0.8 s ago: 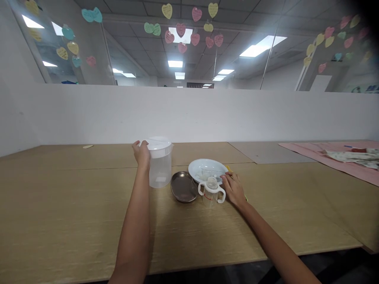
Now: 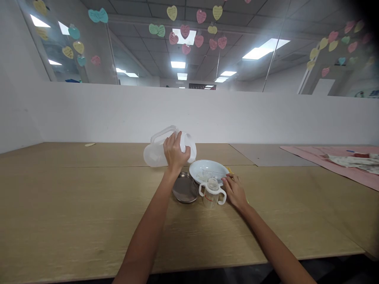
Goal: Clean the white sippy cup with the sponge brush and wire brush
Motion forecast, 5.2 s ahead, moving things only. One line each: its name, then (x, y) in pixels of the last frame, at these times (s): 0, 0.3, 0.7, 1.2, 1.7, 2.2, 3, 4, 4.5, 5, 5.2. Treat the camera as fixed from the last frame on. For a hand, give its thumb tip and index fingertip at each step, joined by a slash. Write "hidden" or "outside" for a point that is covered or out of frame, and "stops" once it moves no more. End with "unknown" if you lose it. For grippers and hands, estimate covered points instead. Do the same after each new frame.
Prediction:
translucent plastic pitcher: (166, 150) (170, 148) (170, 147) (169, 146) (169, 146) (169, 146) (178, 152) (177, 147) (175, 147) (168, 157) (166, 160)
left hand: (185, 146)/(183, 132) (189, 147)/(188, 133) (189, 147)/(188, 133) (189, 147)/(188, 133) (189, 146)/(188, 132) (188, 146)/(187, 132) (190, 140)/(188, 128) (199, 142)/(200, 124) (191, 139)/(190, 123) (159, 140)/(154, 132) (156, 140)/(151, 135)

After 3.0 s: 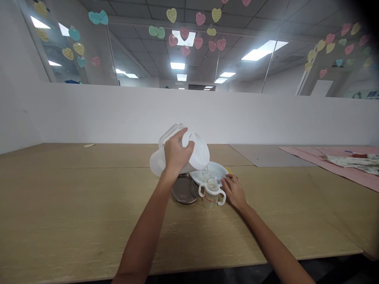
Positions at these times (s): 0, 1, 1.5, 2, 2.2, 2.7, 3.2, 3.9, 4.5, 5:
translucent plastic pitcher: (178, 153) (177, 148) (175, 148) (168, 158) (166, 160) (159, 164) stops
left hand: (189, 141)/(188, 129) (198, 143)/(199, 125) (191, 140)/(190, 124) (159, 141)/(154, 133) (156, 141)/(150, 136) (150, 140)/(141, 141) (230, 195)/(225, 203) (187, 256)/(215, 265) (161, 242)/(189, 250) (228, 173)/(246, 170)

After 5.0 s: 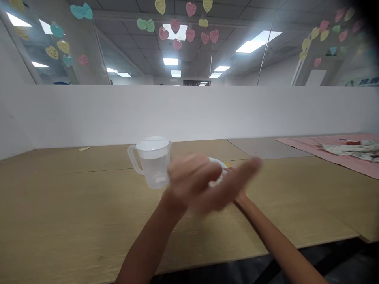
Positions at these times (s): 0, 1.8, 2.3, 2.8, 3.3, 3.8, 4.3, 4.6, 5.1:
yellow sponge brush with green handle: (229, 166) (231, 161) (224, 156) (223, 157) (225, 158) (230, 155) (216, 161) (213, 166) (217, 161)
clear straw with white weight: hidden hidden (204, 164) (210, 159) (212, 158) (208, 156) (205, 153) (192, 149) (180, 180)
left hand: (227, 170)/(245, 165) (211, 171)/(201, 177) (203, 163)/(204, 161) (210, 157)/(212, 155) (211, 154)/(215, 159) (211, 147)/(212, 152) (206, 143)/(208, 143) (195, 143)/(196, 144) (182, 174)/(183, 175)
right hand: (226, 175)/(224, 170) (239, 178)/(241, 165) (236, 173)/(234, 165) (234, 174)/(230, 171) (234, 176)/(229, 173) (236, 174)/(232, 171) (232, 176)/(227, 170) (232, 177)/(228, 173) (236, 177)/(232, 171)

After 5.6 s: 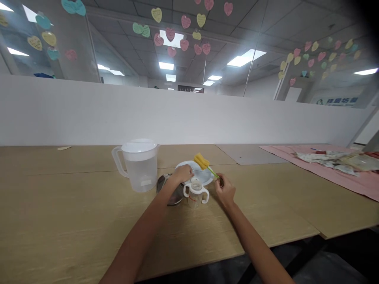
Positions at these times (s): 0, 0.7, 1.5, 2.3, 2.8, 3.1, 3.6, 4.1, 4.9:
clear plastic cap: hidden (189, 157) (198, 164) (198, 162) (196, 164) (192, 162) (194, 163) (187, 157) (172, 183)
left hand: (194, 174)/(194, 173) (186, 156)/(185, 152) (198, 161)/(200, 155) (198, 160)/(200, 153) (196, 164)/(199, 157) (193, 161)/(196, 154) (192, 163)/(195, 155) (186, 158)/(188, 150) (176, 179)/(178, 173)
right hand: (219, 180)/(216, 175) (219, 180)/(217, 176) (213, 179)/(217, 187) (212, 179)/(218, 188) (212, 179)/(216, 187) (212, 180)/(219, 189) stops

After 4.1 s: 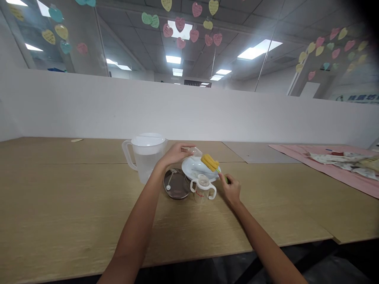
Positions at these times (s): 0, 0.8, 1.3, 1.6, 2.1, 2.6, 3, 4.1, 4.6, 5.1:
clear plastic cap: (196, 153) (179, 178) stops
clear silicone spout: hidden hidden hidden hidden (199, 160) (197, 156) (177, 184) (177, 187) (177, 187) hidden
white collar ring: (203, 180) (203, 180) (203, 180) (203, 180) (203, 180) (203, 180) (203, 180) (200, 162) (190, 156) (176, 186)
left hand: (194, 154)/(195, 146) (183, 175)/(184, 168) (199, 173)/(197, 175) (196, 175)/(196, 173) (202, 160)/(205, 153) (199, 161)/(202, 151) (180, 184)/(178, 183) (202, 166)/(200, 152) (189, 163)/(193, 149) (179, 187)/(180, 182)
right hand: (220, 175)/(226, 185) (221, 175)/(225, 184) (221, 174)/(225, 183) (221, 174)/(226, 184) (221, 175)/(225, 183) (222, 173)/(224, 181) (223, 173)/(224, 180) (226, 177)/(222, 175) stops

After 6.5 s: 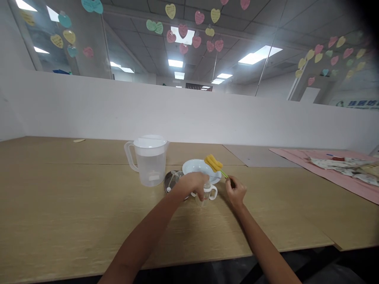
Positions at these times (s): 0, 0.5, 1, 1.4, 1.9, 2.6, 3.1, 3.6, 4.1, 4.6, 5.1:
sippy cup with white handles: hidden (203, 167) (196, 170) (199, 172) (196, 160) (210, 198) stops
yellow sponge brush with green handle: (215, 164) (224, 168) (210, 174) (211, 174) (224, 164) hidden hidden (224, 189) stops
clear straw with white weight: (171, 183) hidden hidden hidden hidden hidden (171, 184) (183, 165) (193, 163) (196, 163) (197, 164)
thin wire brush: hidden hidden hidden hidden hidden (216, 177) (211, 175) (214, 173) stops
right hand: (229, 179)/(226, 179) (231, 182)/(228, 180) (227, 183)/(226, 181) (225, 182)/(224, 181) (233, 179)/(232, 180) (221, 178)/(220, 178) (222, 176)/(221, 179) (230, 173)/(228, 178) stops

